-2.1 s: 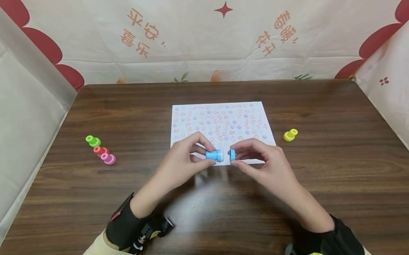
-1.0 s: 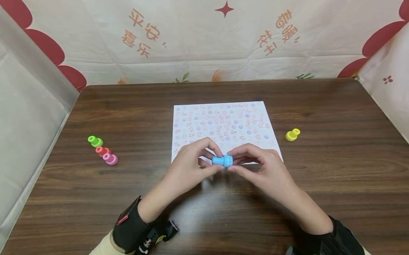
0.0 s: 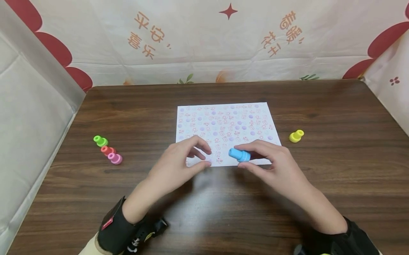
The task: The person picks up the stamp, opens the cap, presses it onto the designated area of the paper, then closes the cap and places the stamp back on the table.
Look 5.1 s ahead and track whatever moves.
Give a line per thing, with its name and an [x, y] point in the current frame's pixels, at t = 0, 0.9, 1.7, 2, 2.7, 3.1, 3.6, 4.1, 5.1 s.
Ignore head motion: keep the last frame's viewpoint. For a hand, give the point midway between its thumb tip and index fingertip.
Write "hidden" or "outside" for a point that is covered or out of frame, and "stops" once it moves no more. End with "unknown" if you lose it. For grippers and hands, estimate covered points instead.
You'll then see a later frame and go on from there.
blue stamp: [238, 154] [307, 133] [317, 142] [310, 148] [307, 152] stops
blue stamp cap: [247, 157] [304, 139] [310, 144] [304, 151] [301, 155] [302, 156] stops
pink stamp: [114, 158] [114, 158] [114, 158] [113, 161] [113, 164] [113, 164] [116, 164] [124, 160] [169, 156]
pink stamp cap: [118, 161] [118, 161] [118, 161] [117, 164] [118, 166] [119, 167] [122, 165] [132, 161] [177, 156]
left hand: [217, 158] [128, 147] [121, 158] [121, 161] [120, 162] [120, 162] [124, 160] [131, 159] [172, 158]
right hand: [243, 159] [309, 136] [321, 143] [314, 150] [311, 155] [311, 155] [314, 150] [310, 146] [269, 150]

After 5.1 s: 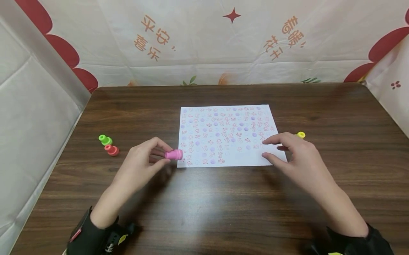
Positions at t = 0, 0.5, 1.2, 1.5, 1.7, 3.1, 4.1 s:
pink stamp: [173, 154] [195, 161] [209, 168] [213, 170] [212, 170] [218, 152] [231, 153]
pink stamp cap: [180, 154] [202, 161] [217, 168] [221, 170] [220, 170] [251, 164] [258, 164]
left hand: [175, 157] [198, 162] [213, 170] [216, 172] [216, 172] [222, 153] [241, 153]
right hand: [270, 151] [248, 161] [230, 169] [225, 171] [224, 172] [256, 166] [261, 166]

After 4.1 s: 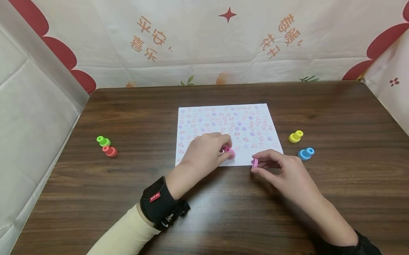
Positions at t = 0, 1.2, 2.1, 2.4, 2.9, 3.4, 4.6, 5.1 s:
pink stamp: [229, 152] [232, 156] [232, 154] [232, 153] [228, 151] [222, 158] [225, 165] [225, 167]
pink stamp cap: [255, 164] [256, 164] [255, 165] [255, 165] [252, 163] [242, 164] [233, 166] [233, 167]
left hand: [239, 152] [239, 158] [239, 159] [239, 159] [236, 151] [227, 157] [230, 166] [230, 168]
right hand: [258, 165] [258, 166] [259, 168] [259, 168] [256, 165] [246, 165] [237, 169] [236, 170]

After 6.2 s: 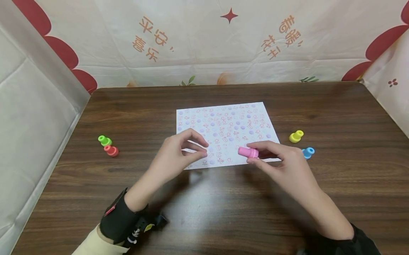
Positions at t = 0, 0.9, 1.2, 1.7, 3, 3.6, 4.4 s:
pink stamp: [247, 152] [301, 128] [321, 128] [335, 129] [321, 146] stops
pink stamp cap: [256, 154] [311, 133] [322, 134] [328, 133] [315, 148] [315, 149] [316, 152]
left hand: [213, 150] [163, 136] [148, 137] [136, 138] [119, 143] [118, 148] [117, 147]
right hand: [255, 155] [307, 130] [325, 128] [336, 129] [326, 146] [324, 149] [334, 143]

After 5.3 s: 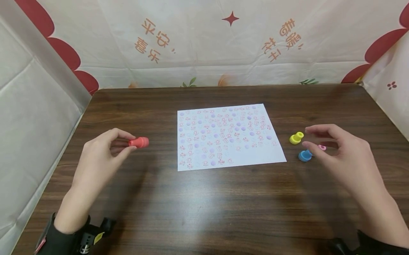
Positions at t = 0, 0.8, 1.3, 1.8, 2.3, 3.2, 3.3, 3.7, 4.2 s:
red stamp: [137, 142] [174, 154] [191, 162] [204, 167] [206, 169] [197, 164] [199, 162] [211, 155] [229, 149]
red stamp cap: [146, 142] [183, 154] [199, 162] [213, 167] [214, 169] [233, 164] [236, 164] [248, 164] [254, 163]
left hand: [142, 144] [177, 157] [193, 164] [207, 169] [210, 170] [199, 165] [200, 165] [213, 157] [233, 149]
right hand: [312, 138] [255, 153] [232, 165] [218, 169] [220, 171] [238, 167] [241, 167] [254, 166] [260, 167]

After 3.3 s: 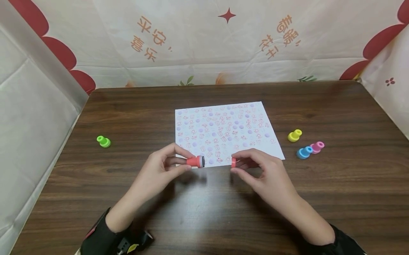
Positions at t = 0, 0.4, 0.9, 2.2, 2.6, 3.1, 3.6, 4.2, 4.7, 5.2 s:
red stamp: [196, 161] [208, 154] [227, 148] [236, 148] stops
red stamp cap: [233, 163] [246, 162] [252, 162] stops
left hand: [198, 164] [210, 156] [231, 147] [244, 150] stops
right hand: [239, 165] [252, 165] [258, 165] stops

